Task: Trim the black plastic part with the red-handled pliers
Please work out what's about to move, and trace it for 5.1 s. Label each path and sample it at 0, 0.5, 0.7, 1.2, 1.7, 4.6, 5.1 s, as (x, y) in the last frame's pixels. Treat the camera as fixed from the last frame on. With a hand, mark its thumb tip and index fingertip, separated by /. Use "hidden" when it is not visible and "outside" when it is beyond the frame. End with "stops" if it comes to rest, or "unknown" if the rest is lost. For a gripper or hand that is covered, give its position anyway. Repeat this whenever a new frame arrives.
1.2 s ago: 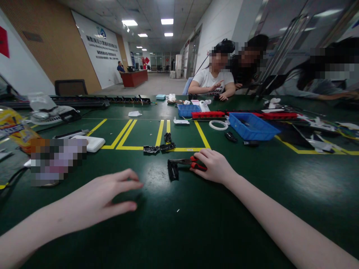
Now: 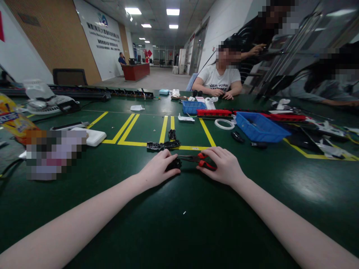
left hand: (180, 170)/(180, 158) (178, 165)/(177, 159) (179, 165)/(176, 161) (181, 171)/(172, 166) (182, 173)/(172, 166) unknown
right hand: (199, 167)/(201, 153) (198, 168)/(201, 154) (198, 168)/(201, 154) (198, 171)/(199, 158) stops

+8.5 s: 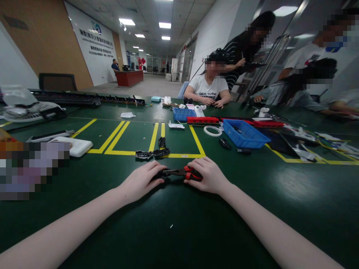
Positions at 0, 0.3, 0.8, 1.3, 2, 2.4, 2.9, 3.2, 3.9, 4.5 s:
red-handled needle-nose pliers: (185, 173) (186, 173) (185, 173) (186, 173) (186, 173) (186, 172) (185, 171) (185, 172) (188, 165) (189, 166)
right hand: (186, 181)/(187, 169) (186, 181)/(187, 168) (187, 181)/(188, 168) (187, 181)/(189, 169) (187, 181)/(188, 169) (187, 180)/(188, 168) (186, 179)/(186, 166) (185, 180)/(186, 167) (187, 174)/(189, 163) unknown

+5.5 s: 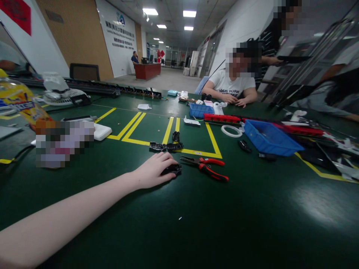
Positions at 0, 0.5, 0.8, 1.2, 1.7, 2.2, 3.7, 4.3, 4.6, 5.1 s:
red-handled needle-nose pliers: (204, 164) (204, 164) (202, 164) (201, 168) (200, 171) stops
left hand: (175, 175)/(180, 164) (175, 174)/(181, 164) (175, 174)/(179, 166) (175, 174)/(177, 168) (174, 177)/(177, 171) (175, 175)/(177, 169) (173, 174)/(177, 167) (174, 174)/(181, 168) stops

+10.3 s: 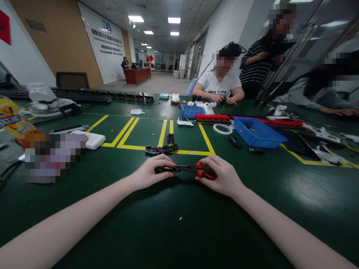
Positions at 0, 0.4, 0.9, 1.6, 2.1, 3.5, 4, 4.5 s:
black plastic part: (166, 170) (166, 171) (167, 175) (168, 176) (169, 178) (168, 176) (168, 170) (166, 172)
left hand: (172, 174)/(178, 167) (173, 177)/(178, 169) (175, 183)/(177, 174) (172, 188)/(177, 169) (175, 191)/(176, 170) (173, 189)/(176, 170) (171, 179)/(176, 166) (172, 179)/(177, 170)

